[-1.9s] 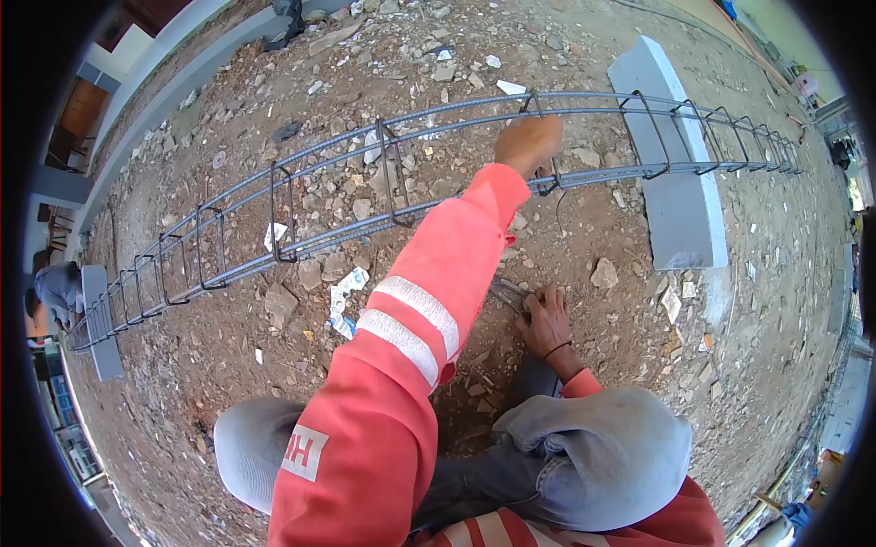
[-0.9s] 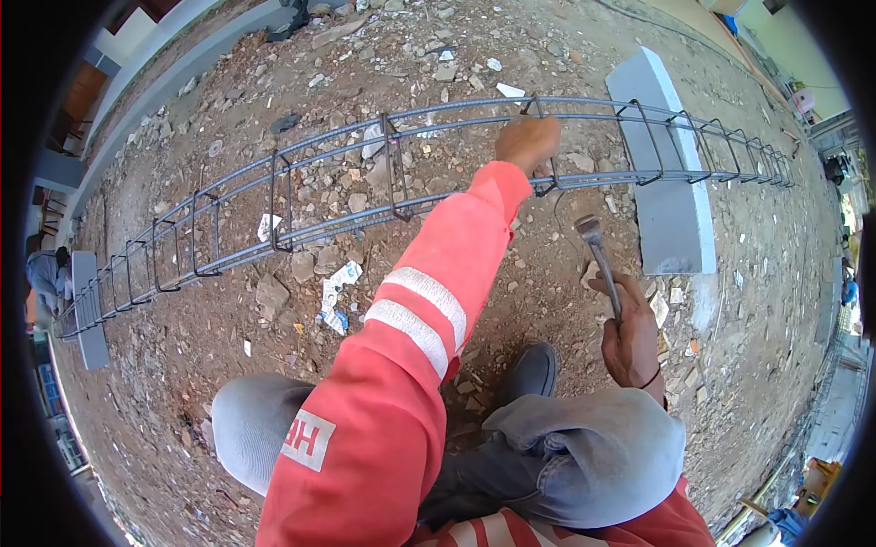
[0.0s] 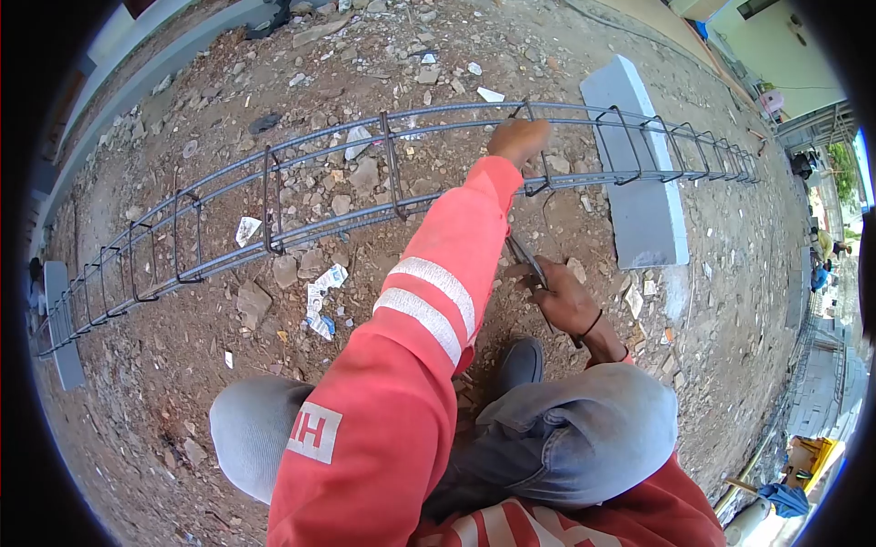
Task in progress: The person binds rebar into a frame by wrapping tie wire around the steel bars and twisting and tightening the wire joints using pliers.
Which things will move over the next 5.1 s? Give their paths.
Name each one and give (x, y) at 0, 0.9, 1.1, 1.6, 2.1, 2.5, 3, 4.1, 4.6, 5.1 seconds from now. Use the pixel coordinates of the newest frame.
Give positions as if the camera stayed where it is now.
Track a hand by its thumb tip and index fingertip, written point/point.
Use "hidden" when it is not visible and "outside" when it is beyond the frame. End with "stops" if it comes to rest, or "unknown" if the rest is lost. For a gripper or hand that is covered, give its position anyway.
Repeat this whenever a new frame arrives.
long steel pliers: (532, 268) (608, 220) (603, 220) (601, 216) (593, 220) (564, 237) (544, 266) (578, 239) (559, 239) (559, 261)
thin tie wire: (546, 201) (546, 201) (546, 201) (546, 201) (542, 208) (542, 191) (519, 201) (546, 187) (531, 199) (537, 199)
right hand: (543, 293)/(513, 277) (630, 248)/(625, 221) (624, 244)/(622, 224) (626, 245)/(620, 220) (622, 245)/(620, 235) (552, 266)/(568, 254) (520, 287)/(531, 276) (587, 274)/(583, 264) (553, 263)/(567, 271) (539, 305)/(548, 300)

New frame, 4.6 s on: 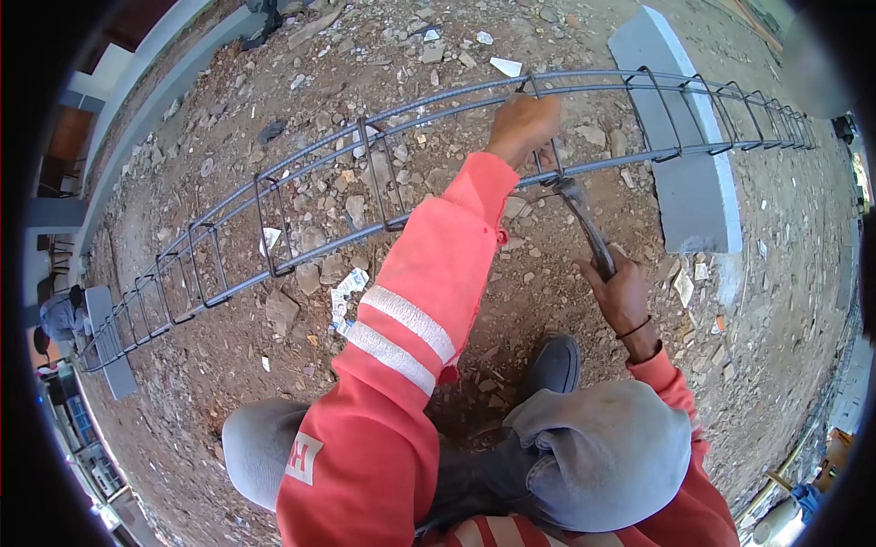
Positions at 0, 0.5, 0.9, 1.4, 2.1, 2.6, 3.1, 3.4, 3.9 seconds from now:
long steel pliers: (590, 231) (587, 262) (611, 237) (595, 263) (641, 289) (609, 249) (578, 285) (560, 304) (560, 304)
thin tie wire: (556, 183) (559, 186) (566, 178) (560, 175) (613, 210) (567, 211) (517, 214) (522, 208) hidden
left hand: (546, 107)/(549, 132) (545, 108)/(547, 132) (548, 108)/(551, 136) (554, 101)/(545, 130) (621, 229)/(607, 204) (638, 256)/(587, 270) (536, 253)/(510, 275) (526, 251)/(505, 262) (357, 160)/(354, 190)
right hand: (582, 262)/(600, 269) (559, 319)/(573, 310) (621, 285)/(637, 267) (612, 305)/(589, 320) (657, 315)/(641, 364) (617, 282)/(618, 257) (561, 212)/(508, 204) (560, 158)/(516, 169) (450, 218)/(446, 237)

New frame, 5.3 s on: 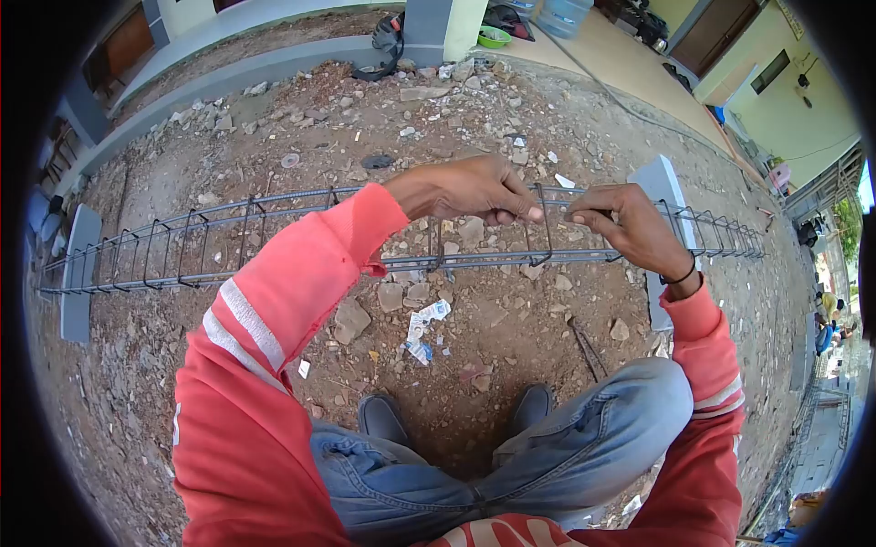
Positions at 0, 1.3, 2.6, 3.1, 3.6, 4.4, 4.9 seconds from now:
thin tie wire: (554, 208) (594, 243) (550, 256) (559, 257) (568, 238) (571, 248) (564, 253)
left hand: (539, 218)/(529, 226) (591, 210)/(594, 229) (542, 244)/(531, 248) (553, 242)/(550, 237) (553, 244)/(555, 241) (554, 248)/(556, 243) (561, 245)/(562, 240)
right hand: (578, 220)/(576, 216) (593, 264)/(590, 255) (545, 267)/(538, 266) (553, 272)/(551, 275) (577, 226)/(574, 227) (579, 260)/(582, 256) (557, 270)/(560, 261)

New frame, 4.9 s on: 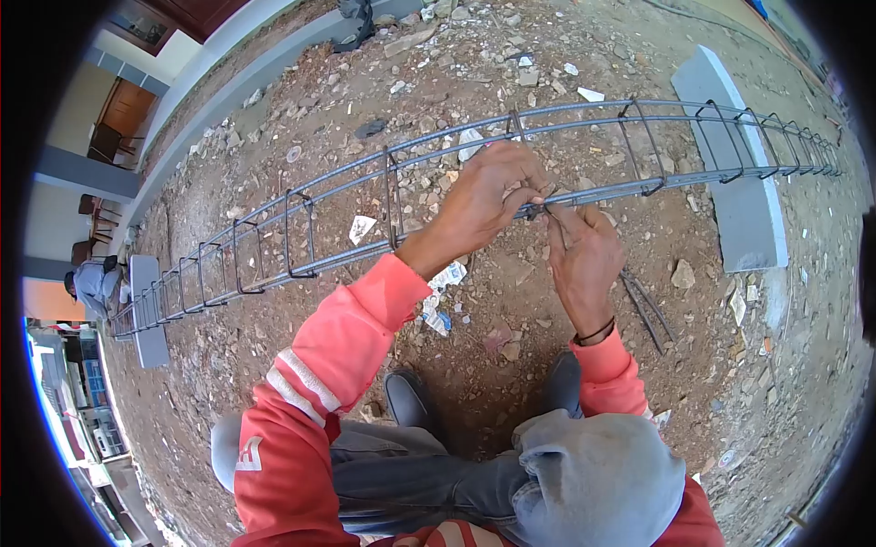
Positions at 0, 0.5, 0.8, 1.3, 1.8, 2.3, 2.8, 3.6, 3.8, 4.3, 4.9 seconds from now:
long steel pliers: (643, 310) (643, 310) (643, 310) (643, 310) (643, 310) (643, 310) (643, 310) (643, 310) (643, 310) (638, 299) (648, 225)
left hand: (540, 191)/(540, 183) (532, 199)/(540, 193) (529, 202)/(536, 194) (531, 215)/(547, 202) (546, 224)/(543, 181) (542, 211)/(551, 160) (518, 153)/(491, 150) (543, 170)/(532, 180) (547, 170)/(536, 182) (545, 166)/(541, 178) (548, 149)/(546, 157)
right hand: (553, 222)/(556, 208) (555, 220)/(548, 206) (561, 215)/(548, 200) (558, 233)/(556, 226) (556, 194)/(559, 186) (580, 192)/(580, 202) (548, 206)/(571, 189) (563, 200)/(547, 213) (602, 237)/(597, 238) (647, 323)/(664, 308) (728, 262)/(703, 213)

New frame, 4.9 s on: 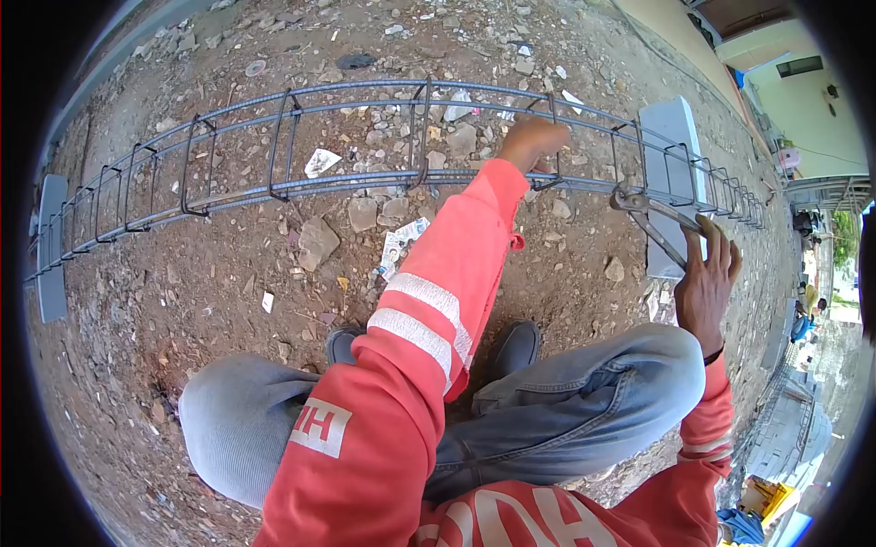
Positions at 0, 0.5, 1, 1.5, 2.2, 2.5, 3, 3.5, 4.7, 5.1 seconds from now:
long steel pliers: (660, 224) (611, 204) (601, 206) (589, 201) (574, 233) (569, 216) (610, 231) (588, 247) (576, 152) (577, 175)
thin tie wire: (558, 182) (558, 182) (558, 182) (554, 183) (562, 185) (541, 187) (528, 187) (545, 190) (549, 182) (555, 181)
left hand: (567, 138)/(552, 143) (568, 136)/(533, 124) (570, 141)/(526, 127) (572, 138)/(528, 128) (572, 134)/(550, 141) (556, 137)/(542, 153) (539, 136)/(525, 135) (557, 137)/(519, 131) (559, 143)/(513, 120) (559, 141)/(515, 124)
right hand: (700, 263)/(690, 226) (678, 234)/(679, 207) (673, 236)/(676, 205) (664, 227)/(668, 204) (594, 285)/(611, 266) (528, 238)/(539, 243) (552, 289)/(556, 268) (557, 319)/(545, 293) (656, 204)/(649, 171) (670, 222)/(657, 175)

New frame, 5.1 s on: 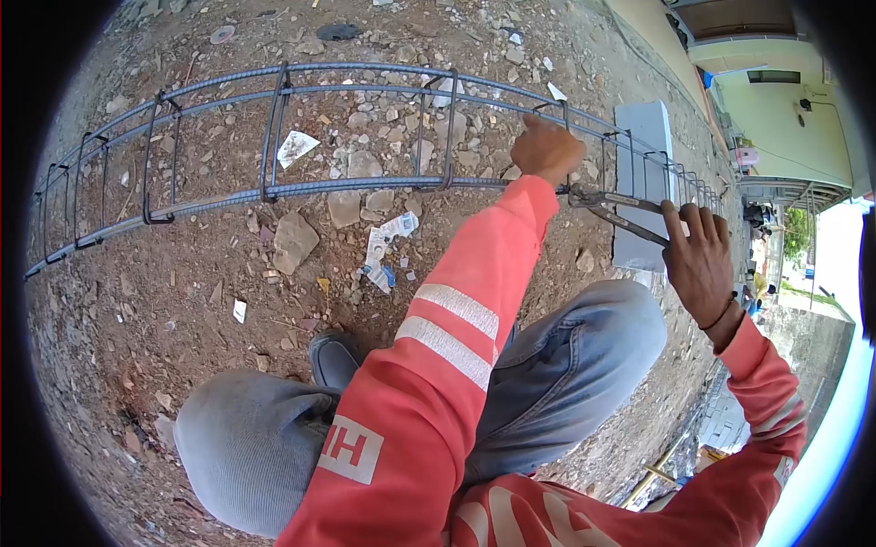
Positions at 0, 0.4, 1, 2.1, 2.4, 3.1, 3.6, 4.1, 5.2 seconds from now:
long steel pliers: (626, 213) (630, 180) (624, 242) (626, 238) (623, 266) (525, 268) (543, 253) (591, 275) (603, 128)
left hand: (567, 148)/(519, 123) (569, 146)/(516, 120) (571, 144)/(531, 125) (571, 145)/(534, 130) (569, 143)/(537, 135) (548, 142)/(526, 133) (554, 149)/(534, 138) (572, 151)/(529, 125) outside
right hand: (670, 244)/(668, 204) (680, 175)/(680, 162) (649, 309)/(648, 281) (654, 266)/(672, 267) (641, 302)/(618, 303) (527, 302)/(520, 276) (536, 288)/(543, 286) (601, 310)/(600, 297) (582, 91)/(577, 89)

